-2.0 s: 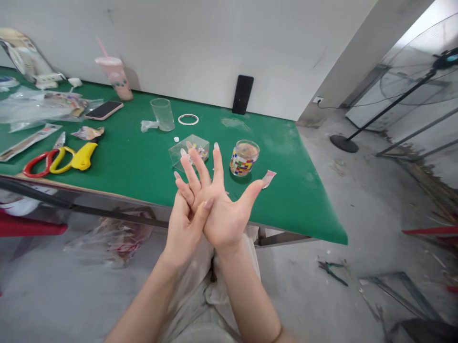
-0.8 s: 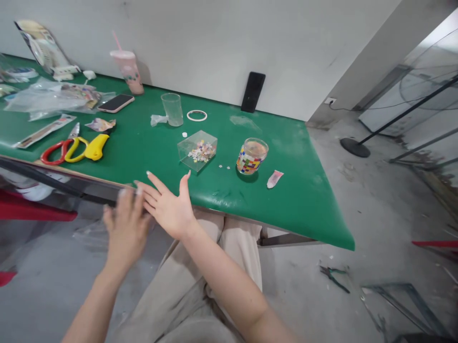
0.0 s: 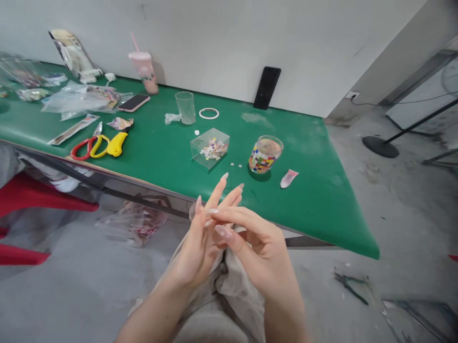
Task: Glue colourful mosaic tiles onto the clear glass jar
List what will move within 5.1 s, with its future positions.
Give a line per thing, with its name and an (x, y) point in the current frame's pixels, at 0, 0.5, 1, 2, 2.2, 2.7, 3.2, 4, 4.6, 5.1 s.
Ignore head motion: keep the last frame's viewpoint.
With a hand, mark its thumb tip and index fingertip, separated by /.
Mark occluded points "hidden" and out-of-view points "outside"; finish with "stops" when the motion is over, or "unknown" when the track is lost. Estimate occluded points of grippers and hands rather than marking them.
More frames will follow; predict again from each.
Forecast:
left hand: (195, 198)/(223, 180) (222, 199)/(229, 171) (231, 196)/(212, 161) (229, 202)/(263, 190) (230, 207)/(269, 192) (228, 205)/(273, 195) (224, 206)/(272, 193) (190, 170)/(210, 176) (196, 131)/(195, 155) (210, 158)/(209, 152)
right hand: (220, 232)/(210, 218) (241, 227)/(224, 217) (247, 224)/(228, 211) (246, 223)/(228, 208) (246, 225)/(228, 207) (247, 227)/(225, 213) (244, 227)/(226, 213) (310, 226)/(306, 239) unknown

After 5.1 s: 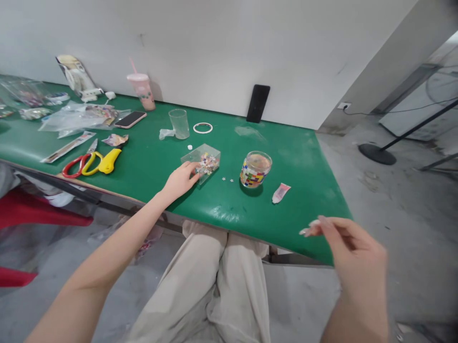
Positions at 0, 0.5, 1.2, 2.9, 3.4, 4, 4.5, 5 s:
left hand: (201, 174)/(201, 167) (206, 171)/(203, 163) (204, 169)/(202, 161) (203, 169)/(201, 158) (201, 168)/(199, 156) (199, 168)/(200, 161) (206, 175)/(204, 165) (203, 175)/(200, 167)
right hand: (319, 222)/(320, 229) (263, 221)/(261, 251) (264, 210)/(274, 238) unknown

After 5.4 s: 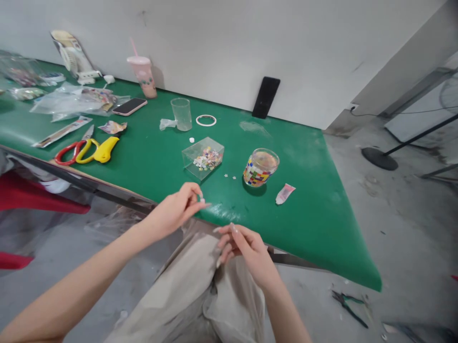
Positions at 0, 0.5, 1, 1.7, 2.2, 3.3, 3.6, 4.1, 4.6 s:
small pale mosaic tile: hidden (227, 205) (238, 197) (243, 193) stops
left hand: (202, 202)/(197, 196) (230, 211)/(227, 209) (243, 207)/(234, 197) (244, 184)/(240, 200) (243, 184)/(238, 200) (242, 186)/(237, 203) (242, 187)/(236, 203) (245, 188)/(237, 204) (248, 185)/(240, 201)
right hand: (231, 226)/(218, 235) (228, 204)/(221, 216) (239, 194)/(240, 213) (249, 190)/(246, 207) (277, 191)/(291, 210) (288, 188)/(287, 210) (274, 182)/(283, 197) (270, 189)/(277, 199) (276, 194)/(263, 199)

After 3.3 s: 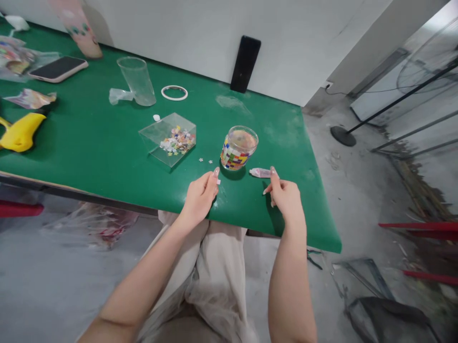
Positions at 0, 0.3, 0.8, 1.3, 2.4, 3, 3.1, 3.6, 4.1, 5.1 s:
pink glue tube: (263, 172) (263, 166) (257, 173) stops
small pale mosaic tile: (218, 182) (218, 181) (220, 183) (220, 181) (228, 186) stops
left hand: (217, 172)/(212, 191) (217, 173)/(212, 191) (220, 174)/(213, 193) (223, 171)/(216, 189) (226, 177)/(225, 197) (225, 177)/(225, 196) (225, 177)/(225, 196) (224, 177)/(223, 196) stops
right hand: (266, 171)/(265, 192) (252, 164)/(262, 179) (249, 172)/(256, 182) (253, 180)/(240, 185) (233, 175)/(240, 183) (232, 175)/(240, 183) (231, 175)/(240, 183) (241, 167)/(236, 181) (254, 159)/(236, 178) (250, 160)/(236, 175)

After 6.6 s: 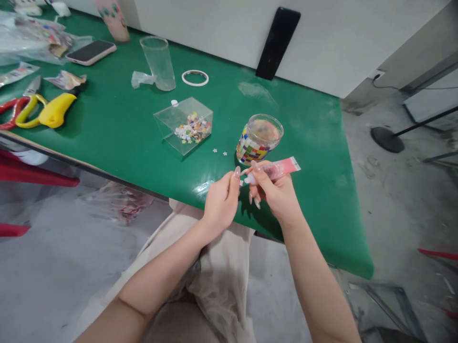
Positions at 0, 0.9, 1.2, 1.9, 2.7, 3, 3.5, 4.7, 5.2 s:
pink glue tube: (273, 171) (271, 172) (271, 172) (303, 165) (310, 164) (303, 163) (300, 149) (275, 159) (277, 160)
small pale mosaic tile: (241, 183) (241, 183) (242, 182) (248, 178) (243, 165) (241, 160) (242, 157) (237, 159) (246, 161)
left hand: (238, 172)/(236, 193) (239, 173)/(236, 194) (239, 173)/(237, 193) (237, 169)/(225, 187) (253, 181)/(238, 184) (246, 166)/(230, 178) (239, 159)/(240, 161) (236, 154)/(236, 168) (235, 170)/(250, 166)
right hand: (253, 165)/(248, 176) (250, 166)/(248, 178) (250, 166)/(248, 178) (292, 150)/(279, 161) (297, 149)/(283, 160) (289, 149)/(275, 160) (283, 135)/(268, 149) (258, 146)/(249, 159) (257, 149)/(252, 159)

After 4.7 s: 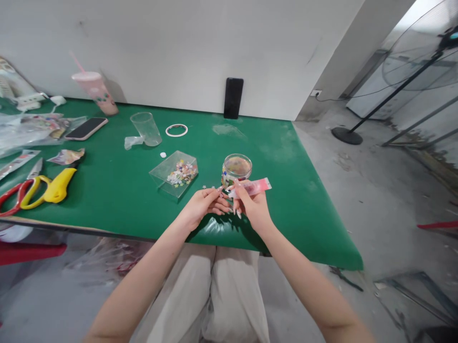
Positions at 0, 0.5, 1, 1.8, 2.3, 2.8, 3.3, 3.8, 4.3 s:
pink glue tube: (251, 189) (255, 188) (251, 190) (249, 191) (244, 192) (242, 194) (240, 196) (260, 192) (260, 186)
small pale mosaic tile: (225, 192) (232, 194) (232, 195) stops
left hand: (223, 188)/(226, 200) (225, 203)/(236, 196) (220, 217)/(237, 197) (225, 215)/(238, 198) (232, 201)/(236, 202) (235, 202)/(238, 204) (233, 201)/(238, 203) (229, 202)/(236, 202) (225, 204)/(235, 201)
right hand: (236, 183)/(233, 192) (237, 183)/(236, 190) (237, 186)/(235, 191) (236, 187)/(233, 193) (232, 189)/(230, 196) (230, 191)/(231, 197) (231, 191)/(232, 197) (243, 184)/(241, 191) (250, 186)/(256, 182)

